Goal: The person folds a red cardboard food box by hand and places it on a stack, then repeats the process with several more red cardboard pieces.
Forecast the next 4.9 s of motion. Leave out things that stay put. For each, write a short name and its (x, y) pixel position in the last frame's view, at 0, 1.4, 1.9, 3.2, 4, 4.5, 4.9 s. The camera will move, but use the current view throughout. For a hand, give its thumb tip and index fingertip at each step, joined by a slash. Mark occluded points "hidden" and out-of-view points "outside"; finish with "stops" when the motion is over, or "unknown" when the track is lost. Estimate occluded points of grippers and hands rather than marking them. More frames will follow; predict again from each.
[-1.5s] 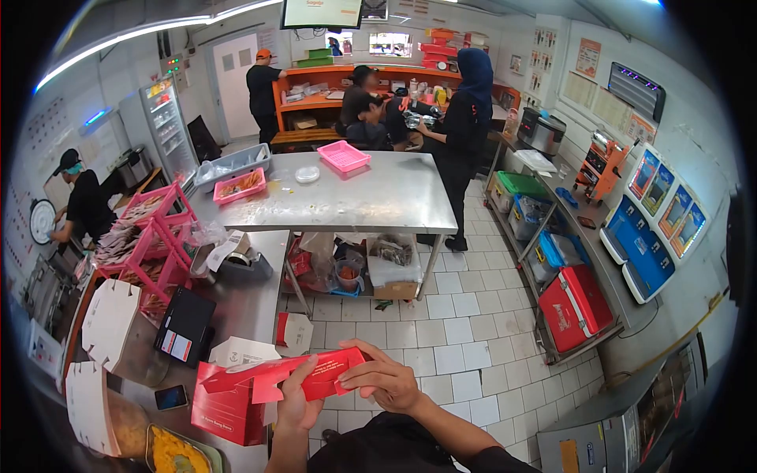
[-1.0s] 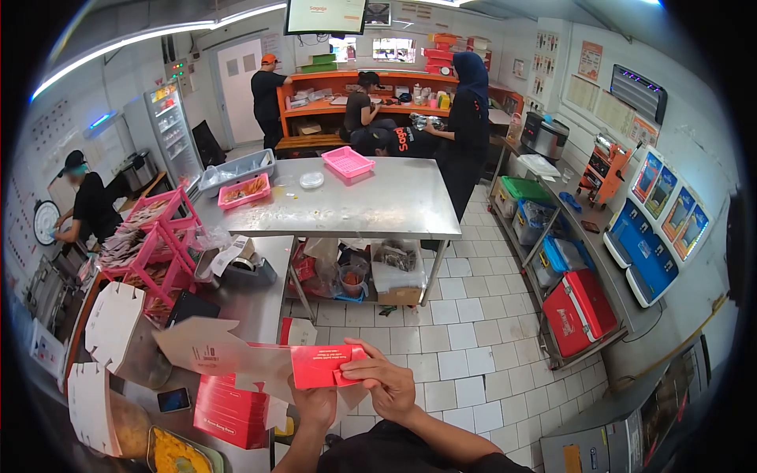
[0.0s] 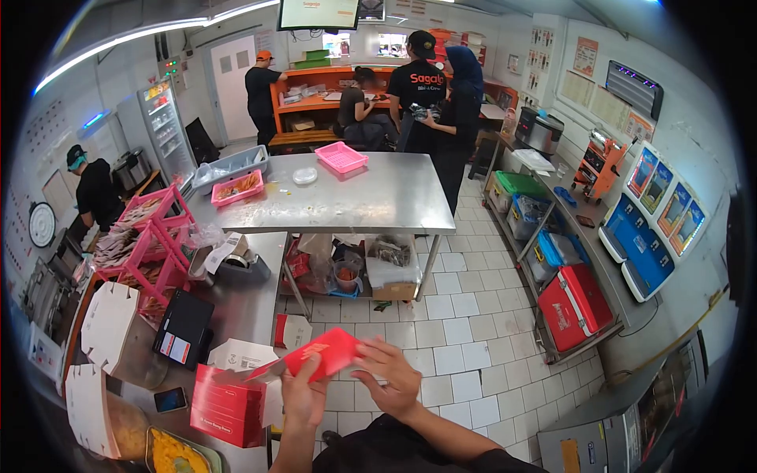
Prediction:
red cardboard food box: (304, 361) (362, 383) (385, 324) (330, 365) (370, 327) (368, 318) (410, 340)
left hand: (313, 356)/(314, 346) (323, 346)/(344, 332) (384, 353)/(386, 331) (322, 356)/(318, 333) (321, 352)/(331, 340) (341, 354)/(346, 357) (375, 386)/(365, 357)
right hand: (358, 374)/(361, 357) (412, 344)/(413, 333) (381, 381)/(388, 376) (362, 382)/(348, 361) (391, 342)/(379, 341) (376, 353)/(363, 349) (366, 361)/(364, 357)

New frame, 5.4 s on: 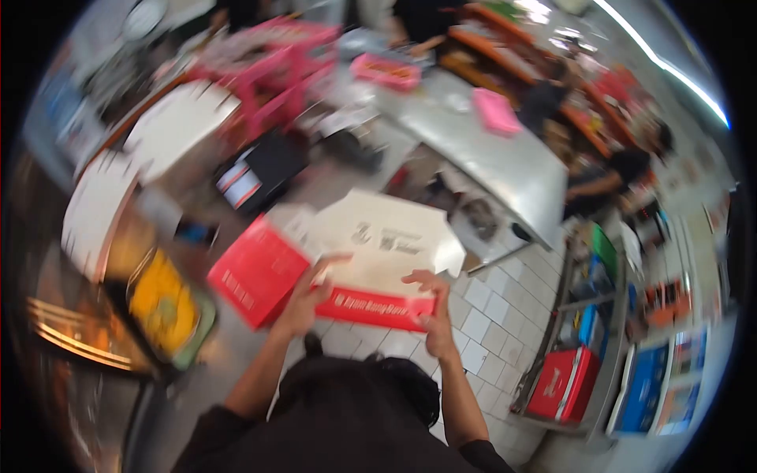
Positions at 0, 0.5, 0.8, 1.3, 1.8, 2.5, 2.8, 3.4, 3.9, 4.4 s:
red cardboard food box: (378, 274) (294, 234) (296, 233) (298, 237) (300, 245) stops
red cardboard food box: (180, 125) (180, 125) (180, 125) (180, 125) (180, 125) (180, 125) (180, 125) (181, 114) (187, 110) (262, 94)
left hand: (329, 280)/(342, 257) (302, 263)/(262, 235) (303, 263)/(268, 233) unknown
right hand: (415, 314)/(418, 292) (317, 250)/(319, 241) (318, 258)/(301, 246) (315, 250)/(306, 232) (330, 274)/(319, 274) (266, 214)/(260, 214) (304, 201)/(297, 186) (407, 257)/(405, 251) (445, 283)/(444, 280) (359, 248)/(381, 197)

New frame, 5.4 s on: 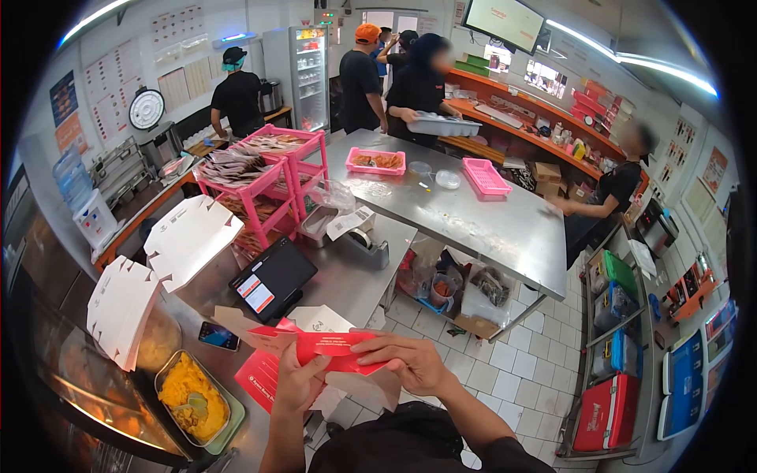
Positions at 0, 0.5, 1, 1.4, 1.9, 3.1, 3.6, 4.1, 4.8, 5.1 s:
red cardboard food box: (310, 348) (314, 352) (382, 301) (364, 309) (360, 377) (338, 359) (324, 316) (372, 313) (370, 336) (357, 315)
left hand: (328, 354)/(326, 331) (327, 343)/(336, 332) (314, 354)/(316, 330) (333, 347)/(322, 343) (287, 350)/(311, 332) (320, 348)/(318, 323) (305, 339)/(300, 324) (342, 348)/(342, 354) (371, 372)/(357, 335) (325, 350)/(301, 324)
right hand: (374, 376)/(359, 355) (366, 367)/(359, 350) (409, 344)/(396, 339) (376, 349)/(361, 343) (397, 327)/(404, 313) (364, 379)/(347, 345) (355, 403)/(349, 395) (381, 341)/(370, 342) (388, 343)/(383, 328) (384, 334)/(386, 326)

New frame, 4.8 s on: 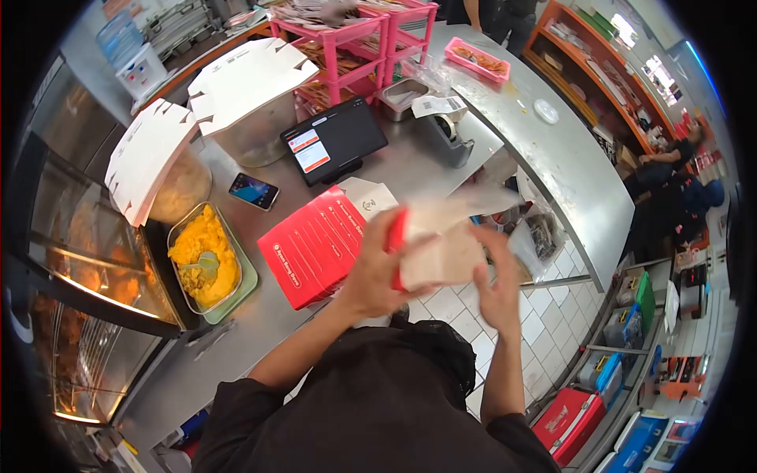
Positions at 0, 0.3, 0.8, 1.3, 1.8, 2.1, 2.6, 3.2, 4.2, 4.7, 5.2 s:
red cardboard food box: (440, 242) (424, 209) (375, 210) (376, 212) (371, 216) (363, 219) (366, 217) (363, 217) (377, 213) stops
red cardboard food box: (251, 82) (251, 82) (251, 82) (251, 82) (251, 82) (251, 82) (251, 82) (251, 82) (238, 59) (408, 95) (353, 239)
left hand: (428, 287)/(431, 237) (379, 240)/(359, 200) (374, 252)/(348, 208) (374, 253)/(347, 212) (344, 209)/(326, 190) (342, 207)/(325, 190) (341, 204)/(324, 192) (334, 196)/(316, 177) (199, 56)/(196, 54) (375, 248)/(373, 229) (345, 250)/(343, 214)
right hand: (465, 262)/(462, 240) (448, 243)/(451, 234) (389, 251)/(381, 226) (394, 250)/(380, 229) (362, 189)/(353, 176) (343, 188)/(335, 183) (368, 223)/(365, 241) (384, 216)/(382, 219) (499, 307)/(492, 306) (432, 269)/(458, 215) (417, 316)/(408, 298)

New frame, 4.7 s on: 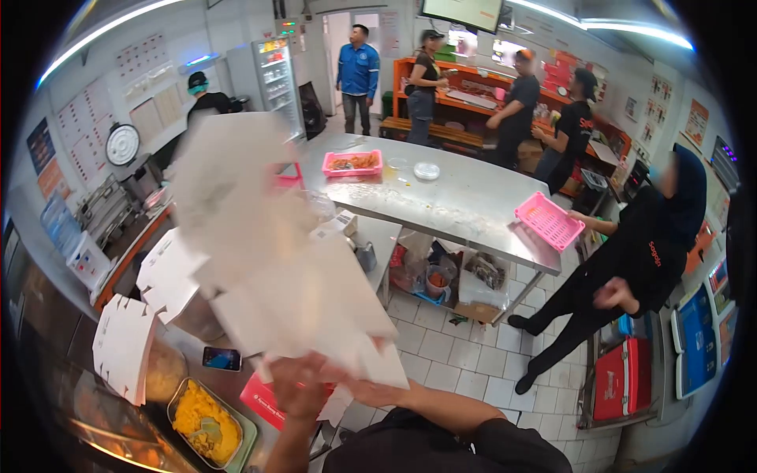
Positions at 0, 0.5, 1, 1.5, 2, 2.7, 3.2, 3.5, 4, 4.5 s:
red cardboard food box: (278, 254) (283, 366) (290, 369) (362, 309) (332, 312) (288, 323) (319, 349) (311, 357) (310, 352) (340, 306)
left hand: (308, 367)/(298, 355) (286, 376)/(274, 354) (315, 375)/(309, 352) (318, 371)/(317, 351) (326, 368)/(307, 355) (306, 396)/(310, 357) (276, 342)/(270, 323) (289, 350)/(287, 329) (281, 346)/(273, 333) (278, 365)/(289, 352)
right hand: (335, 364)/(335, 323) (345, 398)/(319, 388) (348, 386)/(331, 366) (387, 365)/(374, 355) (371, 358)/(358, 366) (354, 344)/(362, 335) (345, 404)/(338, 367) (343, 373)/(331, 323) (359, 372)/(350, 355) (362, 333)/(351, 343)

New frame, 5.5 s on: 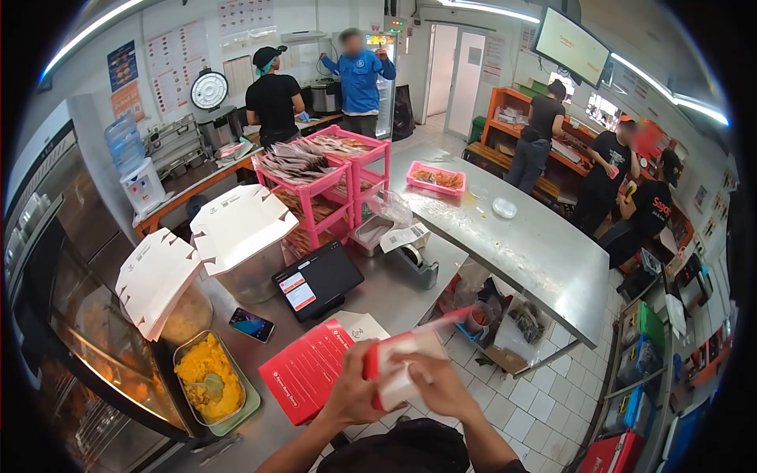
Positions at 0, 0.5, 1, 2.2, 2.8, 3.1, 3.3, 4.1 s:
red cardboard food box: (408, 358) (398, 328) (366, 336) (360, 336) (354, 340) stops
left hand: (399, 401)/(395, 363) (364, 375)/(339, 342) (367, 369)/(338, 340) (343, 338)/(320, 317) (340, 338)/(319, 320) (339, 337)/(317, 319) (339, 337)/(317, 320) (296, 332)/(274, 311)
right hand: (410, 370)/(410, 351) (417, 361)/(418, 356) (379, 361)/(382, 341) (343, 311)/(338, 309) (337, 327)/(336, 323) (343, 323)/(343, 320) (333, 330)/(333, 326) (371, 323)/(369, 313)

